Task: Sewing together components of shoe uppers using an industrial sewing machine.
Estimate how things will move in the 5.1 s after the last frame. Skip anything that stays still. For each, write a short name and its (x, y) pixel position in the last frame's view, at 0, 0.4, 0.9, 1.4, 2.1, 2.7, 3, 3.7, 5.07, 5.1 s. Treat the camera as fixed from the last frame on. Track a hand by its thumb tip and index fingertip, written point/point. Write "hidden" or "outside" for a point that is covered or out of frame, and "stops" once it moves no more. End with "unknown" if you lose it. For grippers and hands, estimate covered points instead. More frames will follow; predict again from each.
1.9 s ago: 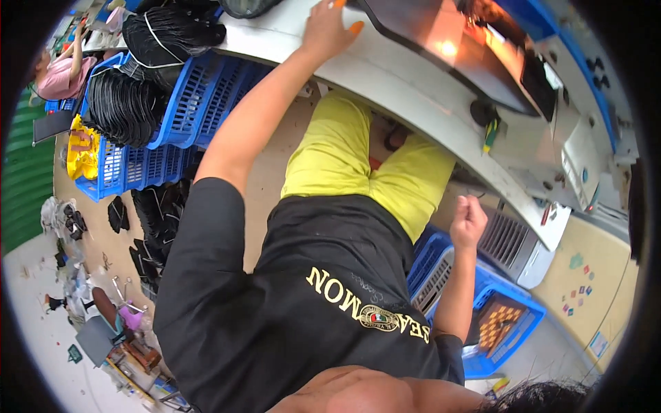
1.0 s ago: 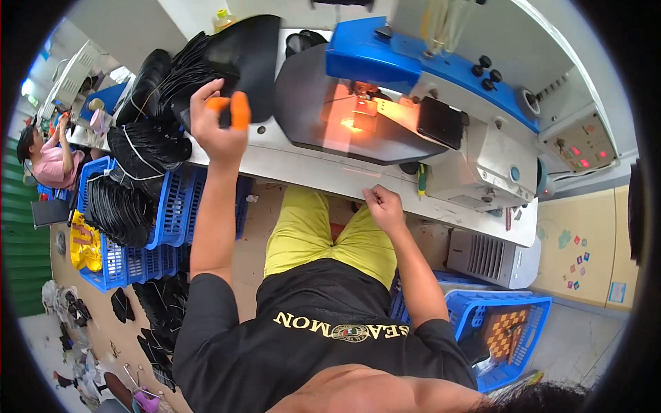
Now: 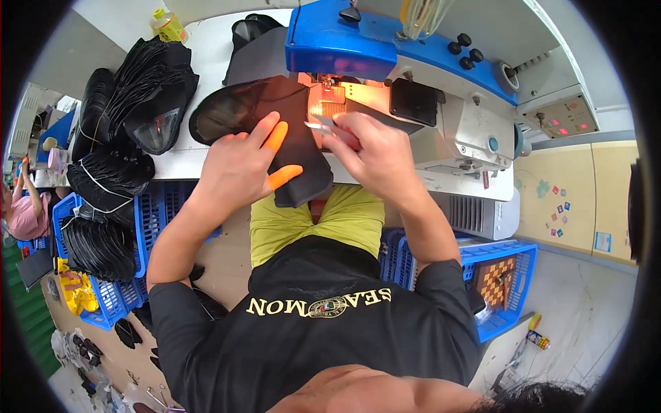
black shoe upper: (271, 124) (281, 124) (271, 109) (261, 85) (254, 66) (256, 73) (255, 73) (251, 73) (254, 81) (254, 81)
red-handled thread snips: (333, 130) (336, 109) (345, 126) (342, 114) (338, 103) (366, 121) (364, 123) (355, 128) (342, 117) (342, 117)
left hand: (293, 169)/(279, 129) (302, 160)/(289, 121) (298, 120)/(279, 93) (297, 122)/(303, 101) (292, 105)/(299, 90) (274, 99)/(296, 86) (274, 101)/(296, 88) (281, 104)/(298, 88) (286, 107)/(305, 87) (285, 106)/(304, 86)
right hand: (331, 142)/(342, 129) (329, 114)/(341, 112) (338, 132)/(355, 127) (334, 119)/(351, 120) (337, 108)/(342, 99) (358, 127)/(371, 115) (355, 128)/(369, 116) (349, 133)/(363, 118) (335, 122)/(344, 115) (336, 121)/(346, 117)

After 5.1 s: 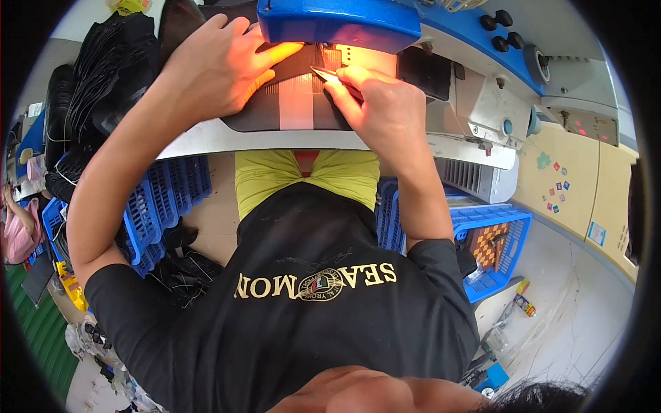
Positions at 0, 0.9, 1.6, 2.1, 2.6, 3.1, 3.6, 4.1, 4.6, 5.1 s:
black shoe upper: (227, 46) (220, 44) (218, 42) (215, 52) (217, 74) (212, 82) (210, 92) (225, 114) (223, 90) (219, 82)
red-handled thread snips: (339, 84) (345, 91) (342, 91) (342, 93) (341, 92) (357, 105) hidden hidden hidden (319, 90)
left hand: (268, 72)/(291, 47) (262, 57)/(269, 42) (272, 53)/(240, 51) (277, 57)/(245, 56) (291, 68)/(264, 67) (281, 63)/(260, 51) (281, 74)/(264, 54) (273, 118)/(260, 100) (272, 93)/(271, 69) (271, 92)/(272, 66)
right hand: (330, 89)/(343, 82) (335, 96)/(347, 81) (335, 97)/(346, 80) (335, 97)/(345, 81) (334, 98)/(347, 82) (343, 116)/(356, 93) unknown

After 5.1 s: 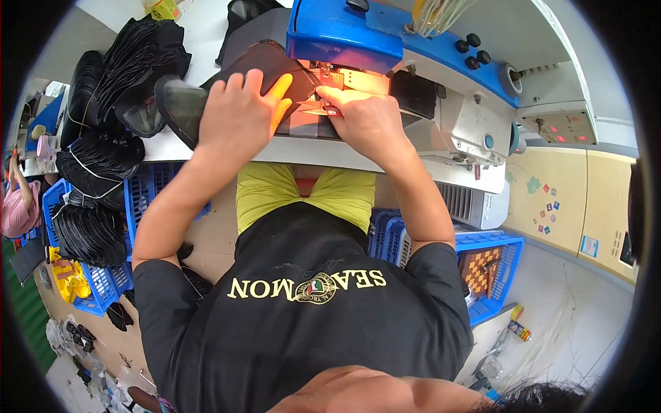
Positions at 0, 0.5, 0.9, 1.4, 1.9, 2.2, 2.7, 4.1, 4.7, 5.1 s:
black shoe upper: (240, 91) (240, 75) (222, 75) (246, 53) (250, 64) (249, 65) (251, 65) (221, 53) (246, 64) (244, 62)
red-handled thread snips: (322, 108) (312, 105) (313, 105) (313, 106) (313, 106) (319, 92) (322, 100) hidden (321, 113) (320, 113)
left hand: (282, 105)/(285, 83) (282, 86)/(282, 69) (276, 87)/(276, 66) (296, 74)/(290, 56) (293, 79)/(296, 61) (294, 73)/(292, 56) (297, 76)/(301, 59) (280, 81)/(287, 67) (283, 85)/(299, 66) (283, 83)/(299, 65)
right hand: (327, 111)/(319, 91) (321, 111)/(313, 90) (222, 30)/outside outside (329, 103)/(322, 90) (329, 95)/(320, 72) (329, 105)/(322, 83) (281, 35)/outside (331, 116)/(320, 92) (333, 115)/(320, 91)

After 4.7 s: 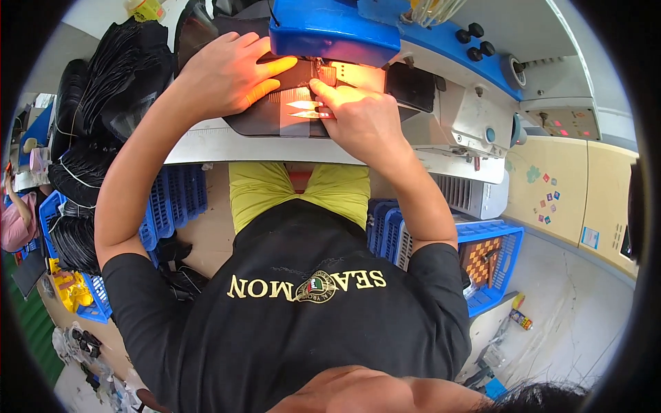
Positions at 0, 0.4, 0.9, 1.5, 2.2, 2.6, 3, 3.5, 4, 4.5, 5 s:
black shoe upper: (232, 62) (230, 60) (228, 53) (229, 51) (220, 53) (219, 61) (215, 70) (213, 76) (216, 89) (228, 105) (217, 99)
red-handled thread snips: (314, 109) (313, 110) (316, 114) (319, 114) (318, 114) (317, 116) (316, 119) (315, 122) (316, 122) (323, 119) (328, 96)
left hand: (272, 82)/(288, 60) (272, 79)/(289, 60) (274, 73)/(290, 54) (274, 71)/(289, 53) (275, 71)/(283, 56) (273, 73)/(276, 60) (272, 76)/(274, 61) (273, 79)/(275, 62) (284, 81)/(285, 61) (294, 99)/(286, 80) (272, 74)/(263, 60)
right hand: (325, 112)/(312, 86) (326, 111)/(312, 86) (329, 114)/(314, 90) (328, 111)/(312, 89) (328, 112)/(314, 90) (327, 113)/(312, 92) (325, 114)/(310, 96) (317, 115)/(319, 105) (324, 114)/(311, 100) (332, 114)/(318, 96) (322, 106)/(340, 90)

